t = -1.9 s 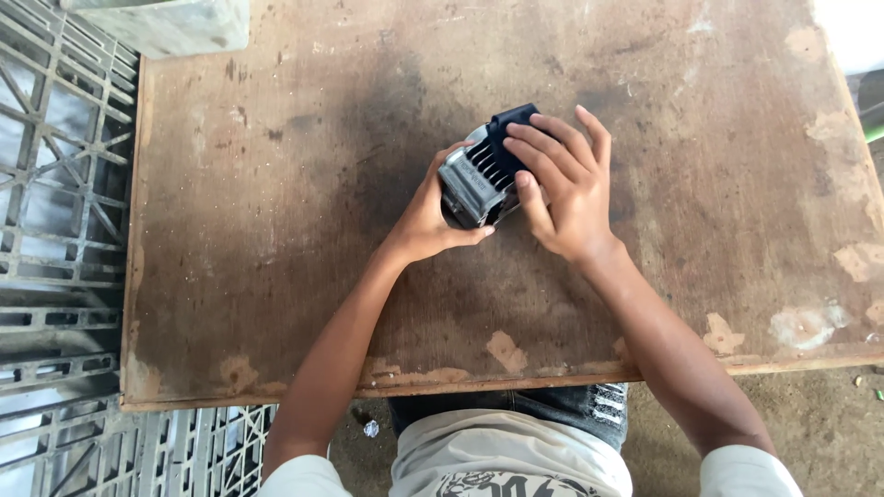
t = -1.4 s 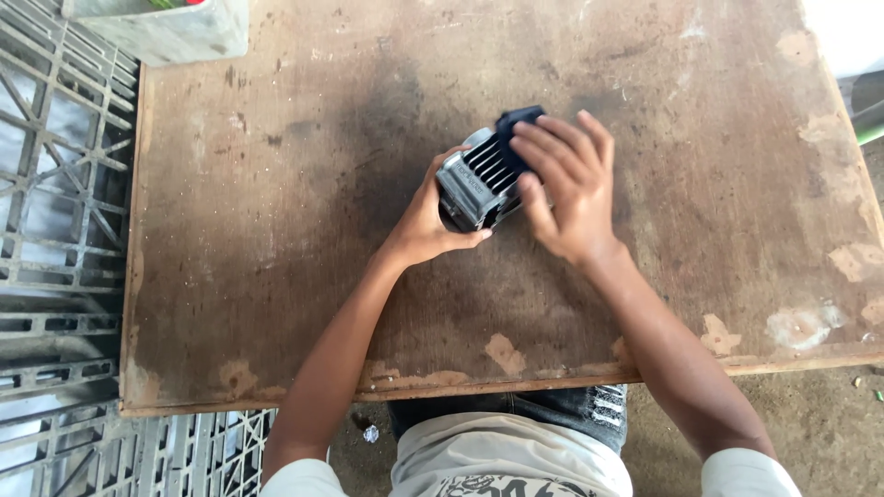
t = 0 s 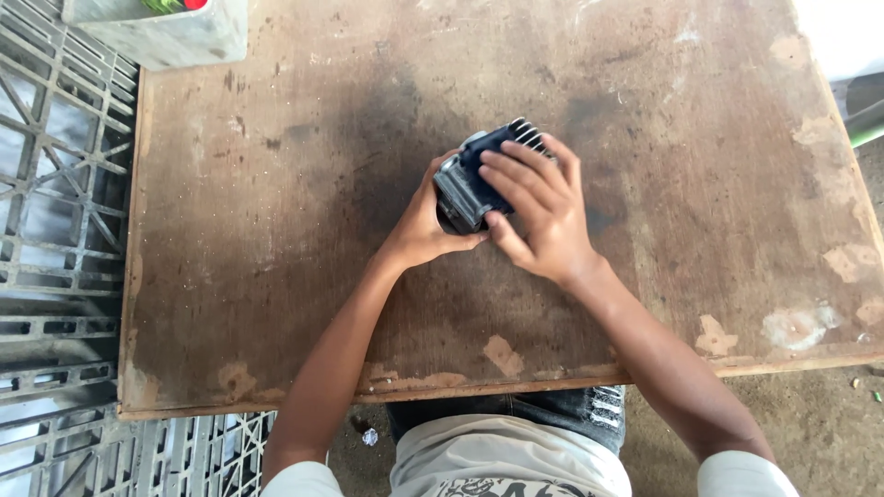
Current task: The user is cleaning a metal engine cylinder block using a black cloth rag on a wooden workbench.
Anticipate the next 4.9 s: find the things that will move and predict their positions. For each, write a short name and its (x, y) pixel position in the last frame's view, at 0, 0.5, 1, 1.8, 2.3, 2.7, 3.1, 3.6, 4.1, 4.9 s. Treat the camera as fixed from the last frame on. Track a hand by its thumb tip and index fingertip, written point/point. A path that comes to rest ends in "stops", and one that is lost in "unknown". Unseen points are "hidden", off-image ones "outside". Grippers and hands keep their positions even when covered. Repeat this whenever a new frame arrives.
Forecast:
black cloth rag: (490, 168) (492, 166) (520, 145) (514, 148) (524, 144) (524, 143) (519, 146) (528, 141) (514, 148) (519, 144)
right hand: (489, 210)/(480, 168) (494, 206)/(484, 165) (514, 192)/(502, 152) (512, 190)/(499, 155) (518, 188)/(508, 151) (518, 187)/(506, 149) (516, 187)/(503, 149) (520, 180)/(513, 142) (506, 192)/(498, 151) (516, 186)/(506, 149)

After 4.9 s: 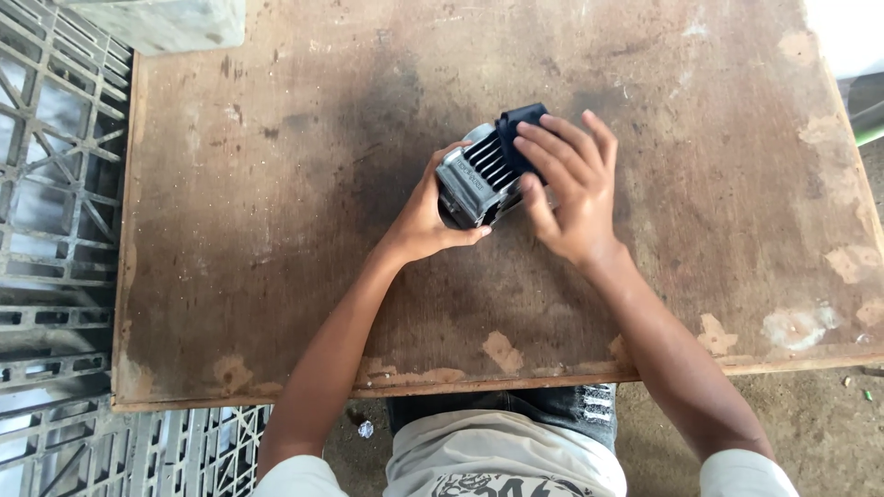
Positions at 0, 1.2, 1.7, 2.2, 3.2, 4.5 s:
black cloth rag: (524, 138) (524, 141) (517, 145) (494, 161) (523, 143) (508, 154)
right hand: (520, 181)/(510, 143) (518, 186)/(509, 145) (510, 191)/(502, 150) (493, 206)/(485, 164) (524, 188)/(508, 147) (505, 201)/(499, 159)

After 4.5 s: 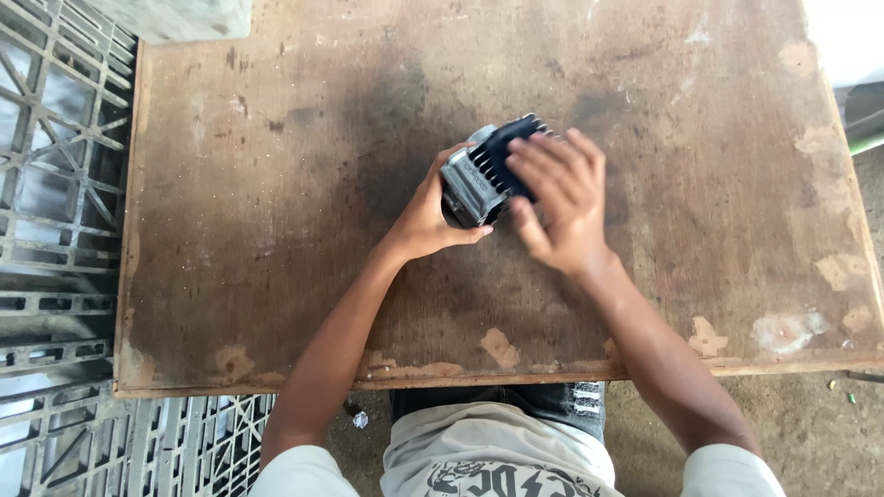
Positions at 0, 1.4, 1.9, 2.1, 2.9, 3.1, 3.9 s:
right hand: (510, 199)/(505, 158) (523, 186)/(516, 148) (515, 196)/(512, 154) (509, 197)/(501, 160) (519, 185)/(513, 149) (505, 201)/(501, 160) (505, 207)/(501, 164)

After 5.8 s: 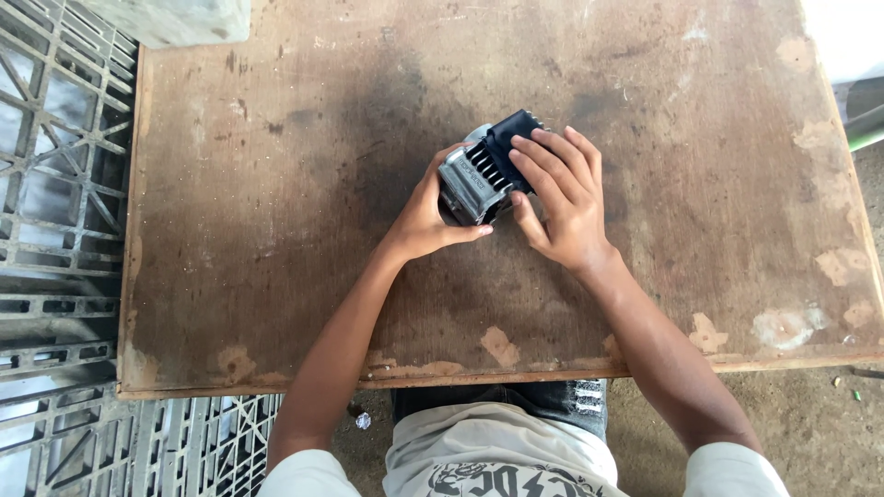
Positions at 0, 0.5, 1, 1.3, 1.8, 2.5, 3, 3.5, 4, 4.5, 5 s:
black cloth rag: (515, 146) (518, 145) (530, 139) (510, 152) (517, 146) (508, 153) (509, 154) (511, 150) (523, 142) (532, 139) (536, 139)
left hand: (492, 234)/(473, 147) (490, 235)/(472, 149) (492, 235)/(474, 149) (492, 235)/(474, 149) (494, 232)/(474, 149) (492, 230)/(471, 147) (492, 231)/(472, 146) (491, 231)/(471, 146) (489, 232)/(469, 145) (479, 223)/(467, 148) (479, 221)/(469, 148)
right hand: (510, 194)/(508, 153) (515, 191)/(509, 152) (523, 187)/(518, 147) (512, 196)/(504, 157) (518, 192)/(509, 153) (504, 200)/(499, 160) (507, 199)/(502, 160) (514, 192)/(508, 156) (522, 185)/(515, 151) (529, 178)/(522, 144) (530, 180)/(525, 143)

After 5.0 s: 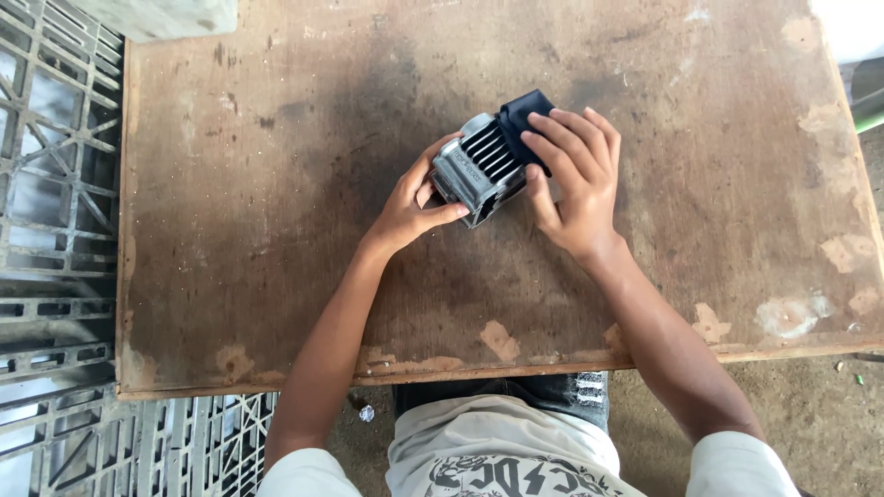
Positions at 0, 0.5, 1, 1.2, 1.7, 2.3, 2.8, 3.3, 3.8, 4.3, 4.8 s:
black cloth rag: (529, 128) (518, 133) (504, 143) (521, 131) (526, 129) (504, 148) (505, 145) (519, 133) (531, 125) (526, 128) (515, 137)
right hand: (524, 170)/(517, 133) (513, 180)/(508, 143) (503, 190)/(499, 151) (516, 175)/(511, 140) (520, 173)/(515, 137) (501, 193)/(496, 156) (508, 184)/(502, 150) (518, 174)/(509, 142) (529, 165)/(521, 132) (520, 171)/(516, 138) (509, 184)/(506, 149)

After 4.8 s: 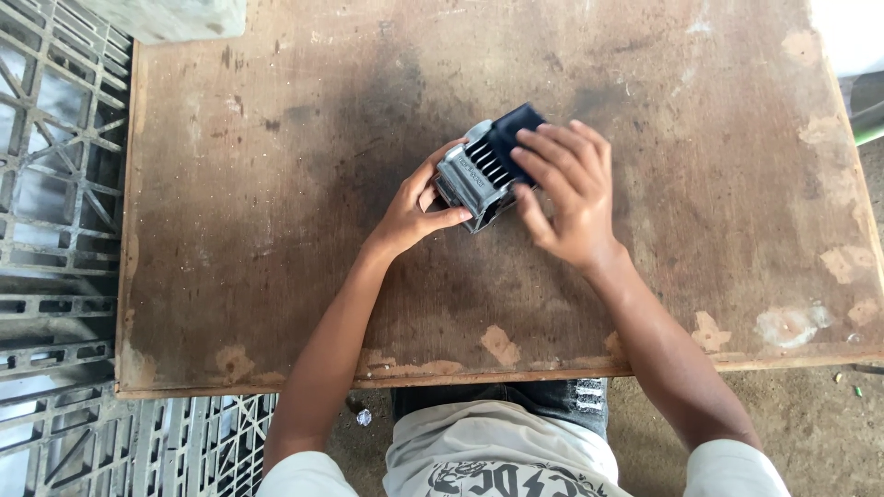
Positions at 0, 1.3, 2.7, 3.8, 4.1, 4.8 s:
right hand: (512, 187)/(509, 152) (505, 190)/(500, 159) (517, 182)/(512, 154) (537, 164)/(506, 159) (544, 155)/(514, 148) (540, 184)/(505, 157)

